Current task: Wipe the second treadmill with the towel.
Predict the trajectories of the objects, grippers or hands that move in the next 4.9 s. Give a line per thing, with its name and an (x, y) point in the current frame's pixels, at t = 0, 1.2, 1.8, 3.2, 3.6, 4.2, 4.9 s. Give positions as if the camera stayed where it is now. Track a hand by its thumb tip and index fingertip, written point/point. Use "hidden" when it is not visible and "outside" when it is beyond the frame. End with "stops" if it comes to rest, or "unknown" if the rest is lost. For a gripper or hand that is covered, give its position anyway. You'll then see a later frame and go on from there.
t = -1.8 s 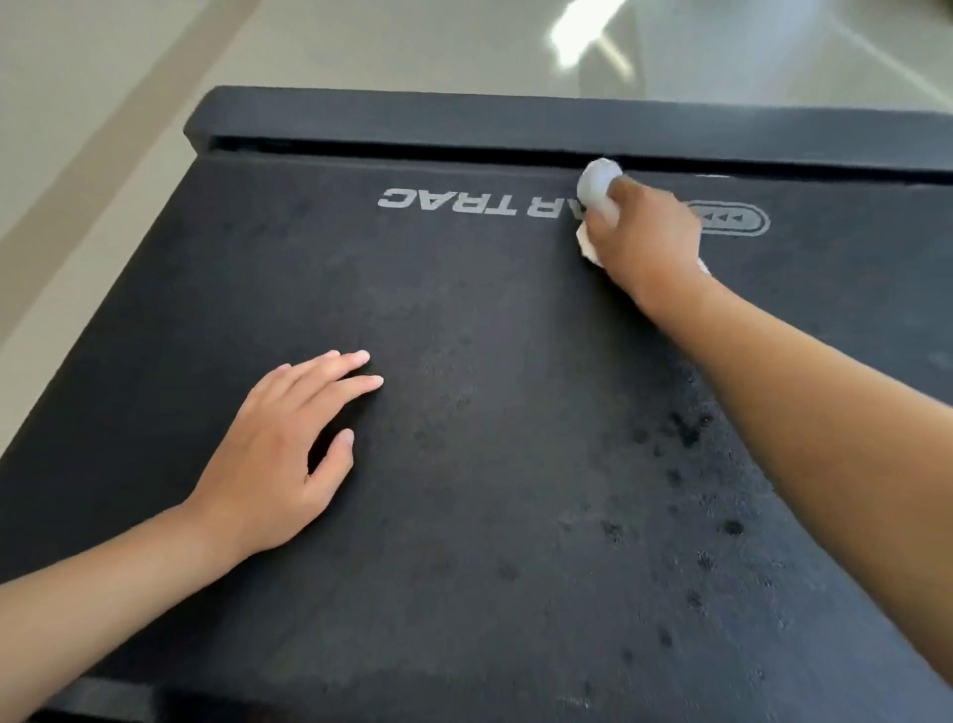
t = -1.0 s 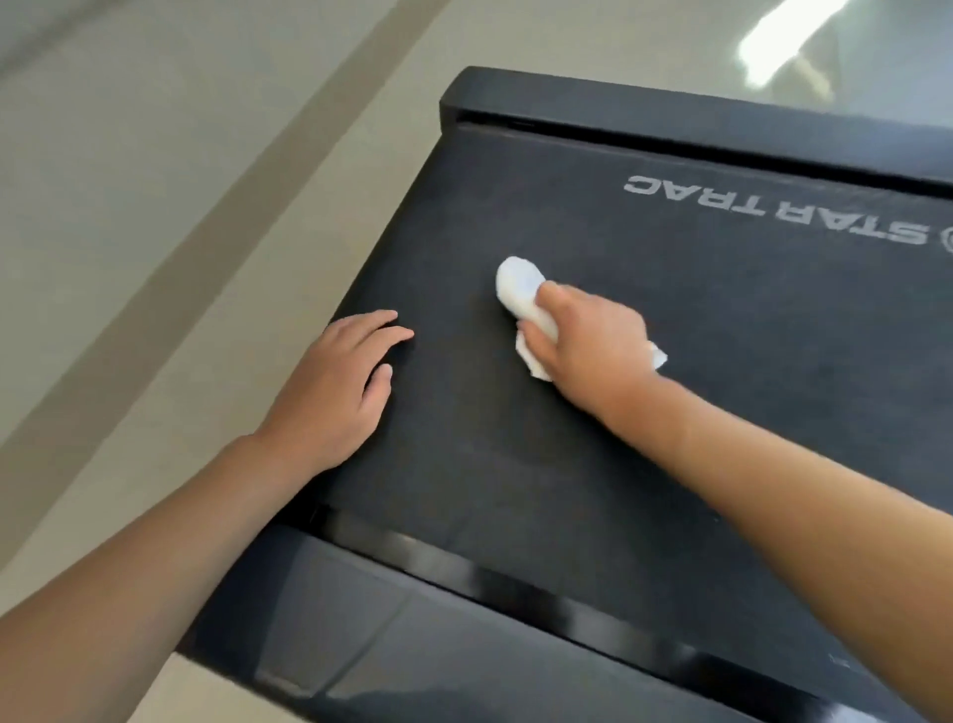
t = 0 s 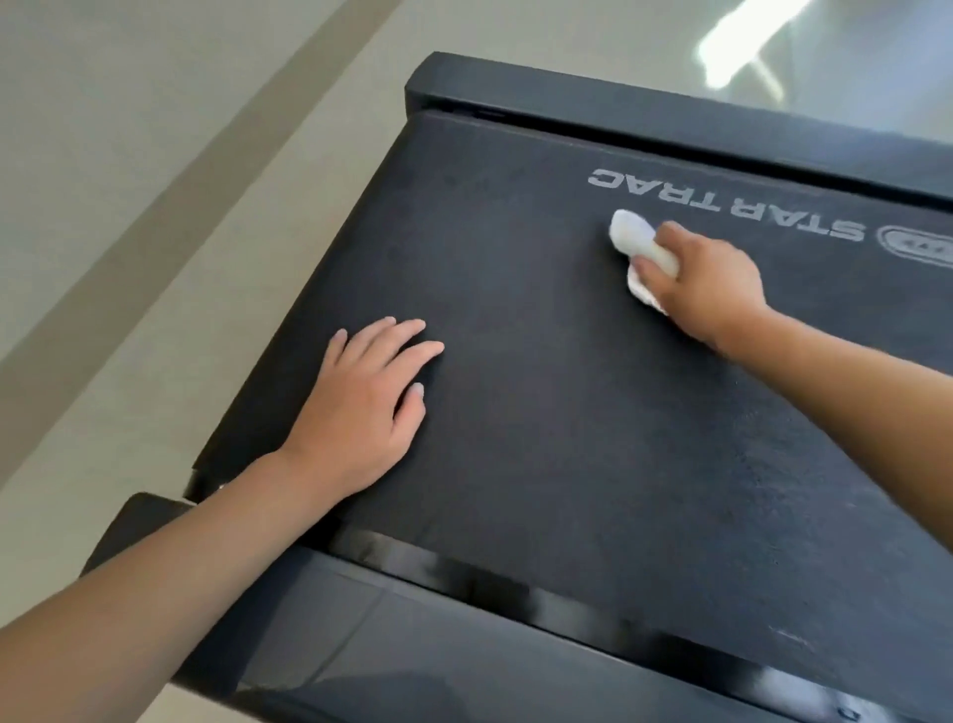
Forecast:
white towel: (648, 252) outside (895, 290) (769, 172) (773, 182) (766, 257) (795, 246)
left hand: (413, 387)/(432, 353) (669, 387)/(696, 362) (615, 334)/(611, 300) (590, 325)/(585, 298) (584, 323)/(585, 300) (545, 353)/(568, 338) (507, 369)/(519, 336)
right hand: (636, 255)/(663, 257) outside (895, 290)/(915, 285) (768, 188)/(791, 170) (771, 195)/(786, 189) (762, 269)/(772, 262) (789, 256)/(814, 252)

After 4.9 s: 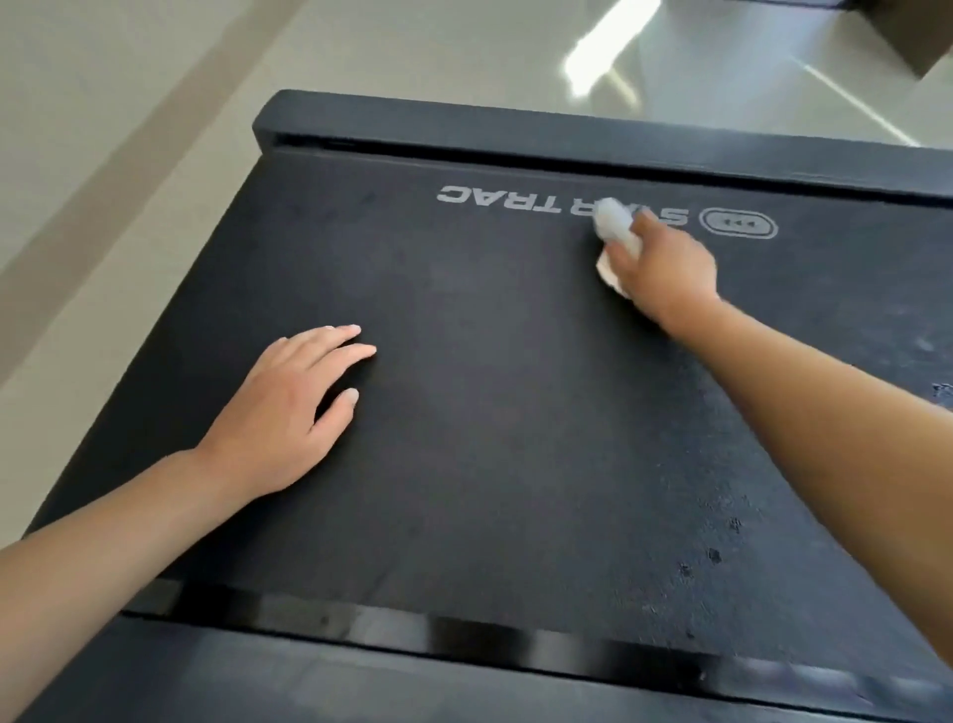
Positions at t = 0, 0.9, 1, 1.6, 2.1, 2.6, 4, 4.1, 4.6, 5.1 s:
white towel: (621, 236) (344, 320) (363, 325) (379, 365) (457, 397) (725, 344) (558, 624) (454, 617) (759, 317) (610, 423)
left hand: (351, 392)/(369, 356) (324, 334)/(326, 297) (324, 335)/(331, 299) (298, 335)/(309, 301) (328, 336)/(339, 310) (522, 414)/(537, 381) (521, 414)/(545, 380) (520, 414)/(544, 380) (504, 419)/(531, 384) (503, 416)/(524, 381)
right hand: (616, 246)/(640, 239) (363, 321)/(367, 301) (372, 338)/(388, 330) (386, 382)/(402, 375) (465, 409)/(490, 402) (726, 343)/(749, 359) (584, 664)/(616, 667) (476, 657)/(505, 647) (766, 324)/(785, 321) (610, 454)/(633, 450)

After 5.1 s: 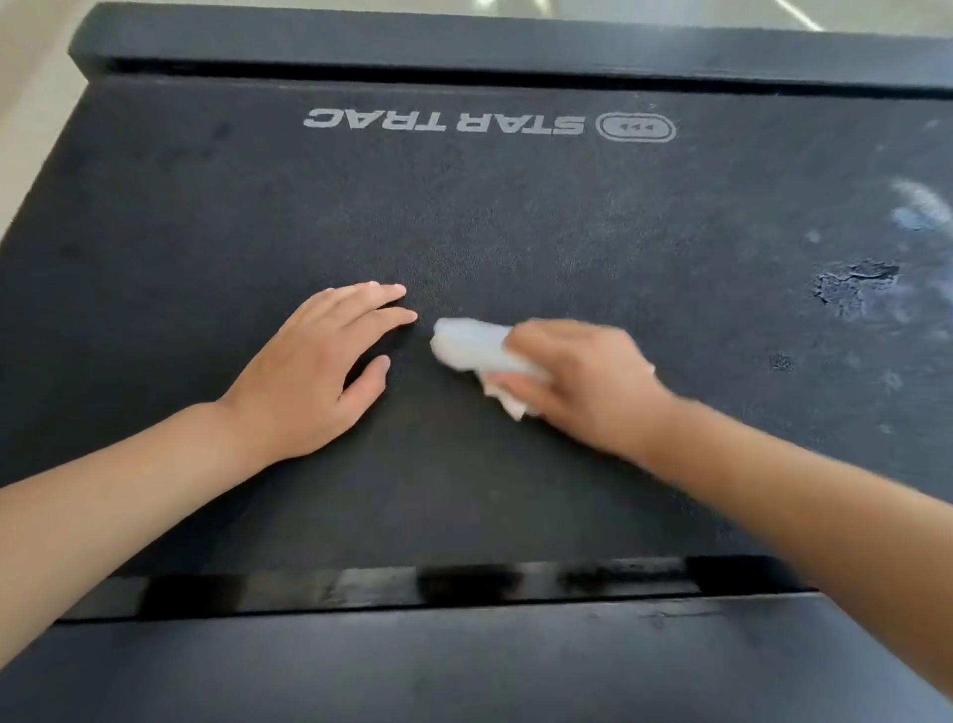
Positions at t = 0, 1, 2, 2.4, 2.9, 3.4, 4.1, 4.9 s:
white towel: (491, 350) (468, 316) (736, 326) (545, 462) (700, 265) (790, 129) (729, 141) (509, 134)
left hand: (383, 358)/(408, 319) (360, 336)/(384, 304) (486, 389)/(508, 353) (554, 344)/(557, 316) (607, 308)/(612, 272) (594, 305)/(605, 274) (560, 275)/(571, 253) (510, 257)/(508, 225)
right hand: (492, 383)/(518, 375) (478, 347)/(496, 307) (712, 346)/(754, 353) (557, 497)/(576, 477) (705, 298)/(727, 286) (790, 136)/(810, 121) (726, 155)/(745, 142) (531, 147)/(531, 129)

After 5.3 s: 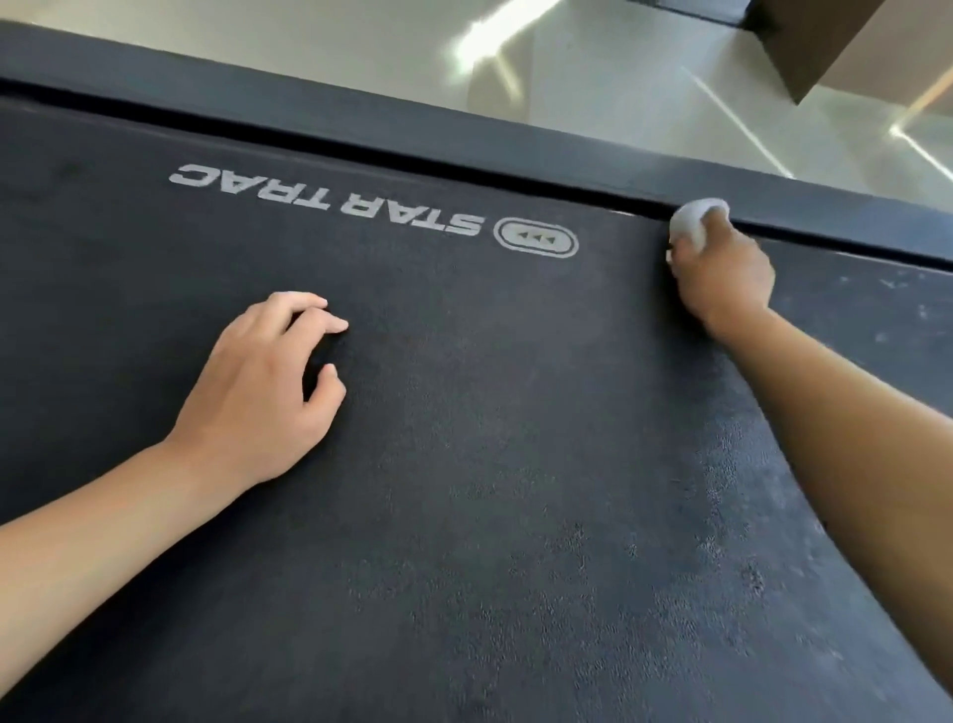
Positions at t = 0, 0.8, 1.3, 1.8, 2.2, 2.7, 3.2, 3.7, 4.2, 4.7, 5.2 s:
white towel: (692, 227) (585, 334) (674, 301) (458, 451) (332, 404) (517, 246) (438, 374) (268, 412) (594, 376) outside (698, 576)
left hand: (326, 371)/(334, 336) (323, 380)/(344, 347) (351, 455)/(382, 412) (350, 457)/(383, 410) (232, 423)/(273, 377) (207, 427)/(255, 382) (262, 397)/(305, 375) (272, 382)/(311, 364) (450, 473)/(466, 415) (597, 451)/(614, 412) (599, 460)/(606, 416)
right hand: (680, 239)/(718, 215) (582, 360)/(607, 328) (660, 317)/(692, 311) (467, 485)/(479, 448) (351, 432)/(366, 395) (508, 267)/(545, 236) (438, 391)/(470, 380) (254, 463)/(290, 463) (598, 402)/(623, 394) outside (701, 630)/(734, 614)

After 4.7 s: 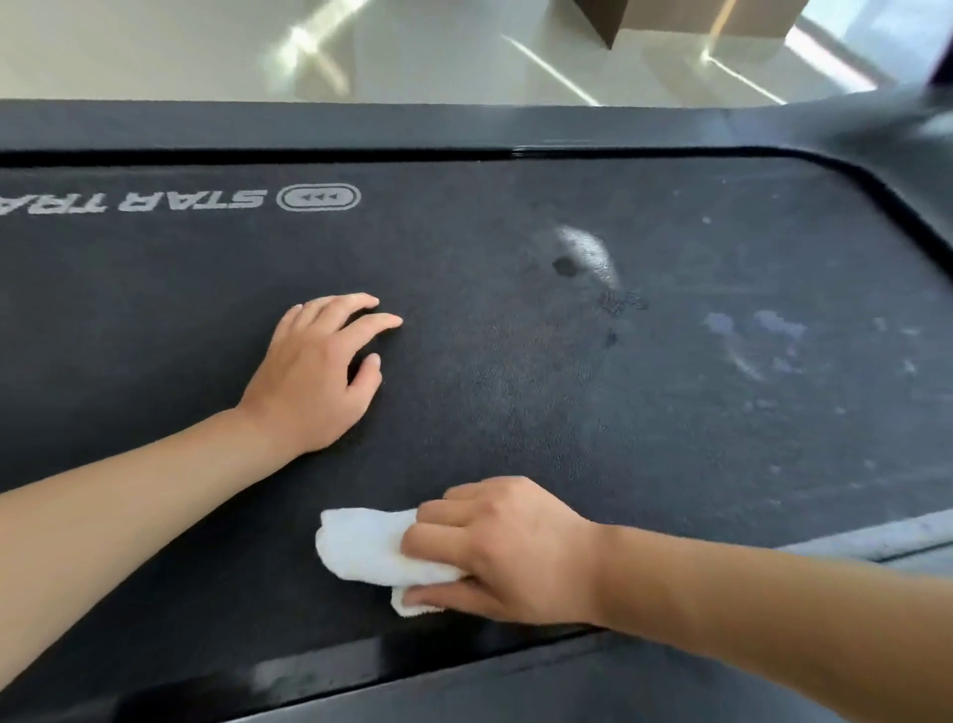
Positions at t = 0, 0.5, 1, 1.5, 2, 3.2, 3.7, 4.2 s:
white towel: (390, 549) (434, 423) (510, 290) (644, 265) (489, 353) (410, 228) (311, 165) (505, 179)
left hand: (370, 357)/(392, 325) (371, 363)/(388, 331) (373, 362)/(386, 332) (378, 355)/(390, 319) (399, 309)/(412, 276) (375, 280)/(364, 260) stops
right hand: (408, 598)/(434, 562) (438, 462)/(475, 446) (506, 314)/(539, 316) (632, 279)/(660, 274) (496, 378)/(512, 354) (414, 243)/(439, 231) (318, 180)/(338, 166) (499, 192)/(525, 188)

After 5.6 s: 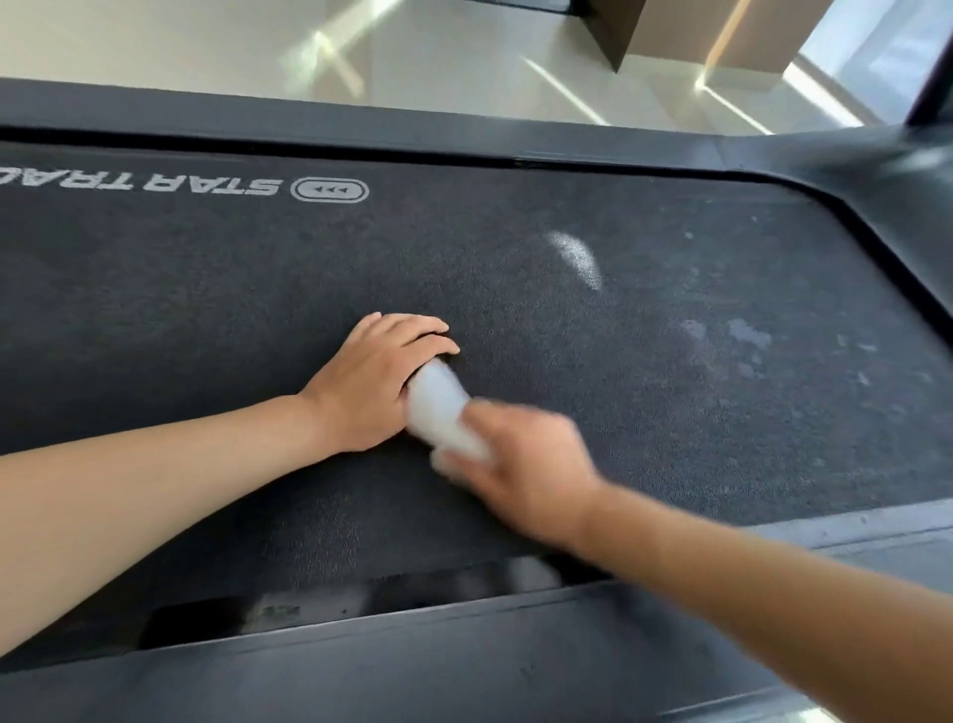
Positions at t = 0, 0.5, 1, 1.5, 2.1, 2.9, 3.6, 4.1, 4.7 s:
white towel: (444, 416) (512, 313) (131, 620) (646, 384) (612, 401) (711, 308) (684, 308) (553, 446) (520, 277)
left hand: (416, 379)/(448, 359) (226, 407)/(257, 364) (212, 409)/(245, 368) (423, 412)/(444, 374) (479, 360)/(490, 329) (462, 359)/(478, 334) (456, 362)/(471, 339) (492, 321)/(499, 298) (468, 299)/(466, 271)
right hand: (444, 455)/(484, 441) (498, 331)/(538, 333) (193, 624)/(199, 602) (626, 408)/(660, 395) (611, 418)/(635, 411) (696, 318)/(734, 333) (671, 319)/(706, 331) (561, 472)/(578, 456) (519, 292)/(534, 281)

